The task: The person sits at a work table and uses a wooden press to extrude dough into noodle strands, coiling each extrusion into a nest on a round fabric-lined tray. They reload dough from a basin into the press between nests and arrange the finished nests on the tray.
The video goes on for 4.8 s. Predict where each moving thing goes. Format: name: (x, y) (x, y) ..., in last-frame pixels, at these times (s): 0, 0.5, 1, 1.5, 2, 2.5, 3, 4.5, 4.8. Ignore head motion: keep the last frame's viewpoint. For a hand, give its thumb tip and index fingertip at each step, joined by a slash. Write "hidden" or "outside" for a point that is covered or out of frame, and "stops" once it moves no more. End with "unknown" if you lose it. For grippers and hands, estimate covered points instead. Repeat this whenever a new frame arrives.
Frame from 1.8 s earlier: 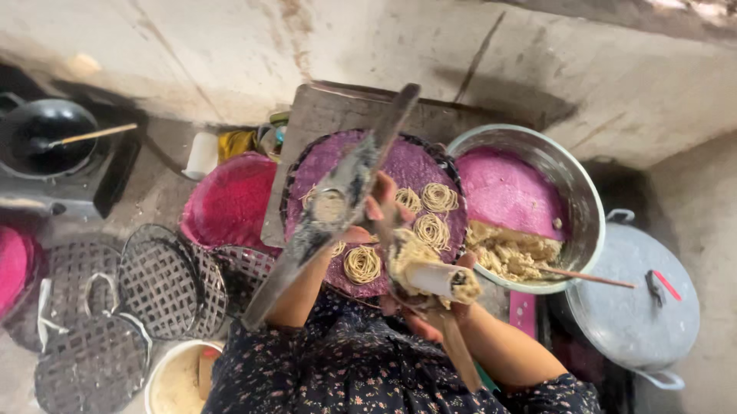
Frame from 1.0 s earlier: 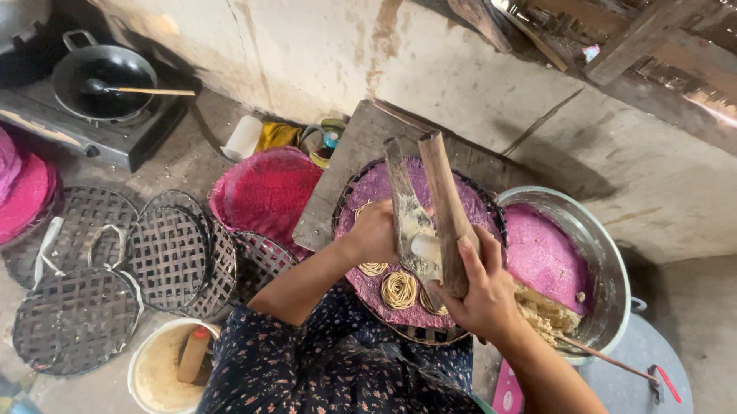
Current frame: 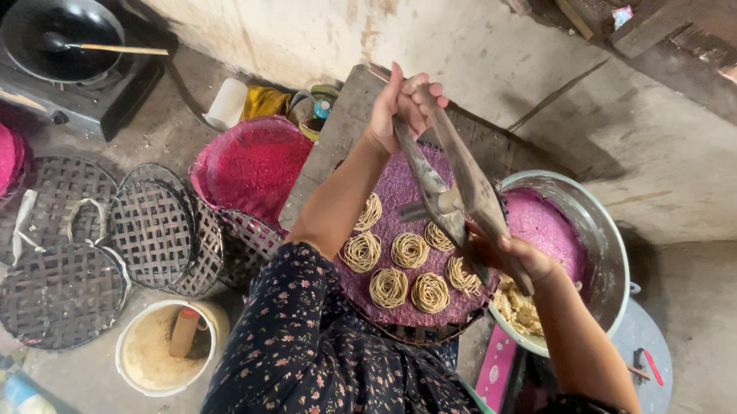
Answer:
wooden press half with metal barrel: (439, 201) (439, 194) (436, 195) (432, 205) (440, 202) (457, 183) (408, 161) (401, 170) (400, 168)
wooden press half with white plunger: (476, 193) (470, 194) (470, 202) (466, 216) (473, 211) (491, 184) (433, 154) (428, 169) (430, 167)
left hand: (392, 66)/(426, 76) (376, 74)/(399, 96) (374, 67)/(396, 94) (376, 94)/(418, 108) (428, 193)/(422, 202) (431, 118)/(439, 117) (338, 27)/(389, 16) (370, 98)/(413, 100) (412, 167)/(413, 150)
right hand: (507, 243)/(464, 230) (497, 250)/(482, 237) (493, 265)/(486, 242) (489, 283)/(479, 255) (488, 274)/(480, 247) (496, 256)/(485, 238) (463, 196)/(447, 196) (453, 224)/(451, 205) (455, 221)/(450, 203)

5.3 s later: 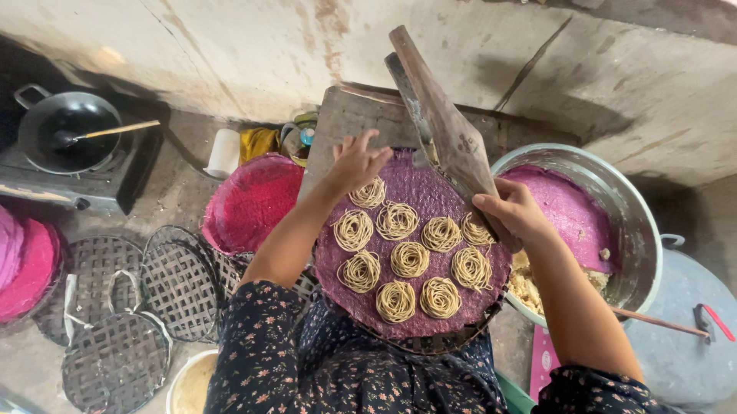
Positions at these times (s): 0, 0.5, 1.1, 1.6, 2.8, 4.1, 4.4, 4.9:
wooden press half with metal barrel: (433, 152) (426, 163) (416, 153) (421, 150) (444, 157) (523, 329) (532, 341) (418, 259)
wooden press half with white plunger: (458, 144) (447, 155) (434, 142) (439, 142) (463, 153) outside (713, 400) (553, 281)
left hand: (390, 148)/(386, 146) (346, 53)/(392, 35) (354, 53)/(367, 27) (356, 56)/(369, 28) (422, 173)/(417, 180) (498, 341)/(495, 321) (540, 364)/(548, 346) (476, 260)/(471, 234)
right hand: (478, 199)/(473, 188) (484, 185)/(473, 199) (471, 178)/(473, 178) (474, 183)/(479, 166) (485, 198)/(480, 192) outside outside (582, 311)/(585, 303)

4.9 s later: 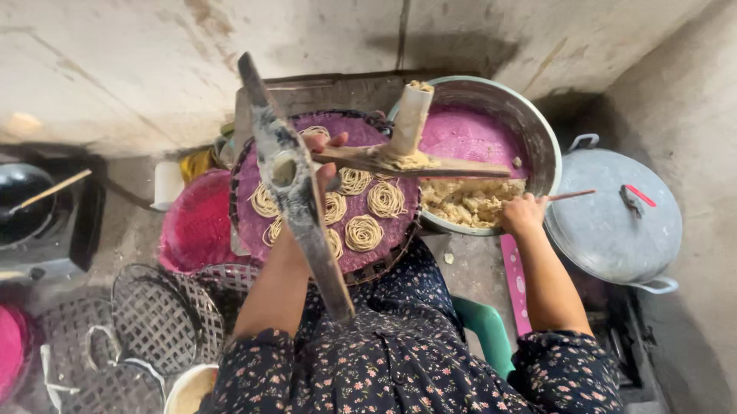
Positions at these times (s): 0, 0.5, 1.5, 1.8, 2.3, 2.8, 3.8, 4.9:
wooden press half with metal barrel: (286, 173) (336, 174) (341, 160) (340, 170) (435, 183) (474, 175) (463, 177) (460, 173)
wooden press half with white plunger: (405, 159) (433, 176) (433, 158) (429, 174) (456, 211) (457, 216) (451, 218) (448, 224)
wooden dough spatula: (555, 198) (542, 218) (518, 204) (528, 204) (554, 175) (577, 126) (565, 130) (563, 133)
left hand: (336, 159)/(325, 139) (379, 179)/(364, 154) (387, 165)/(375, 139) (386, 178)/(372, 151) (434, 195)/(431, 175) (462, 189)/(454, 183) (451, 188)/(450, 177) (445, 183)/(440, 178)
right hand: (498, 209)/(501, 202) (504, 214)/(516, 208) (481, 202)/(475, 202) (486, 213)/(481, 209) (558, 188)/(554, 180) (527, 159)/(536, 146) (510, 156)/(515, 152) (511, 155)/(510, 149)

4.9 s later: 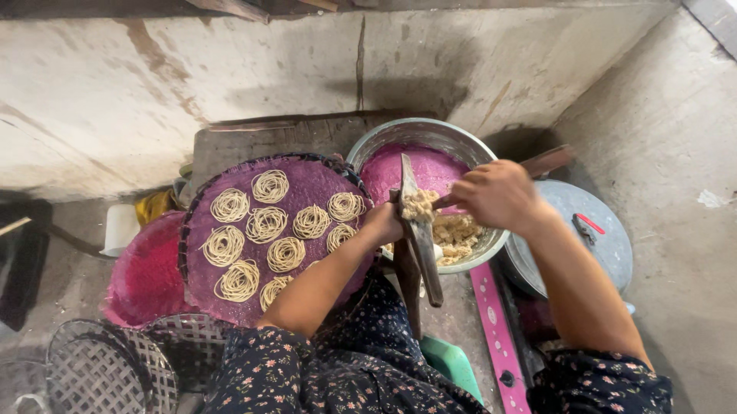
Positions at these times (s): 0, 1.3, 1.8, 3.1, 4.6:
wooden press half with metal barrel: (417, 213) (425, 212) (426, 204) (342, 189) outside
wooden press half with white plunger: (408, 265) (428, 253) (431, 251) (422, 262) outside
wooden dough spatula: (501, 181) (453, 217) (480, 226) (470, 264) (470, 264)
left hand: (403, 224)/(398, 218) (415, 225)/(413, 213) (417, 219)/(414, 210) (375, 218)/(383, 191) outside/(119, 366)
right hand: (456, 201)/(455, 195) (457, 227)/(457, 227) (470, 222)/(479, 222) (475, 260)/(413, 266) (381, 229)/(377, 227)

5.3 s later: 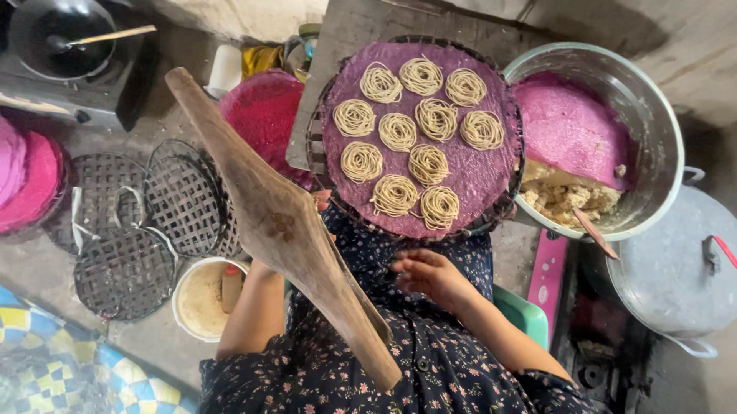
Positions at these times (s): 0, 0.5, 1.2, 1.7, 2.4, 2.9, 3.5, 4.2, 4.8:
wooden press half with metal barrel: (309, 244) (307, 221) (305, 191) (512, 189) (506, 165) (511, 166) (504, 168) (518, 175) (581, 176)
wooden press half with white plunger: (280, 225) (294, 224) (338, 195) (594, 200) (546, 147) (557, 157) (553, 168) (565, 184) (619, 168)
left hand: (319, 228)/(307, 178) (321, 222)/(309, 170) (348, 222)/(341, 164) (506, 157)/(578, 58) (466, 1)/(502, 21) outside/(497, 15) outside/(488, 23) (512, 145)/(494, 171) (492, 140)/(491, 91)
right hand: (408, 260)/(399, 254) (368, 206)/(369, 194) (558, 186)/(570, 178) (592, 293)/(511, 232) (580, 205)/(538, 198) (587, 228)/(553, 213) (586, 242)/(559, 222) (582, 251)/(568, 211) (604, 209)/(581, 215)

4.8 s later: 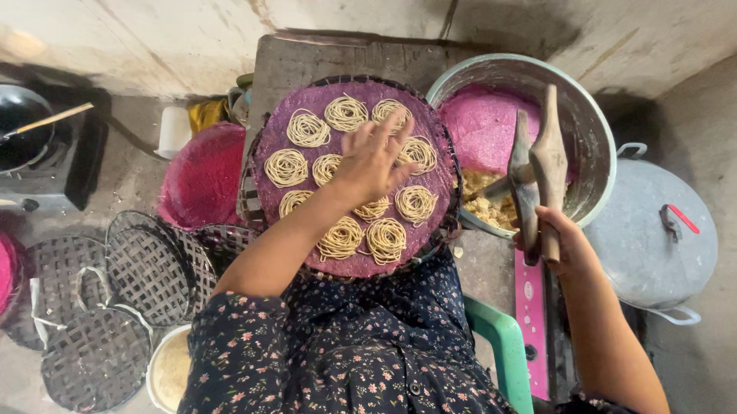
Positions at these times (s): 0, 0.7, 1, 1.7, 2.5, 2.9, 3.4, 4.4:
wooden press half with white plunger: (549, 167) (491, 163) stops
round woven tray with purple liner and noodle nests: (351, 178) (351, 178) (354, 179) (288, 113) (227, 130) (231, 132) (237, 124) (251, 120)
left hand: (415, 167)/(406, 120) (240, 205)/(243, 197) (261, 208)/(275, 200) (169, 192)/(190, 169) (50, 239)/(86, 201) (59, 236)/(92, 203) (64, 223)/(98, 189) (96, 223)/(127, 194)
right hand: (544, 210)/(526, 218) (509, 221)/(539, 197) (447, 230)/(459, 210) (480, 156)/(445, 131) (375, 177)/(379, 175) (387, 159)/(390, 153) (347, 160)/(343, 149) (347, 149)/(334, 128)

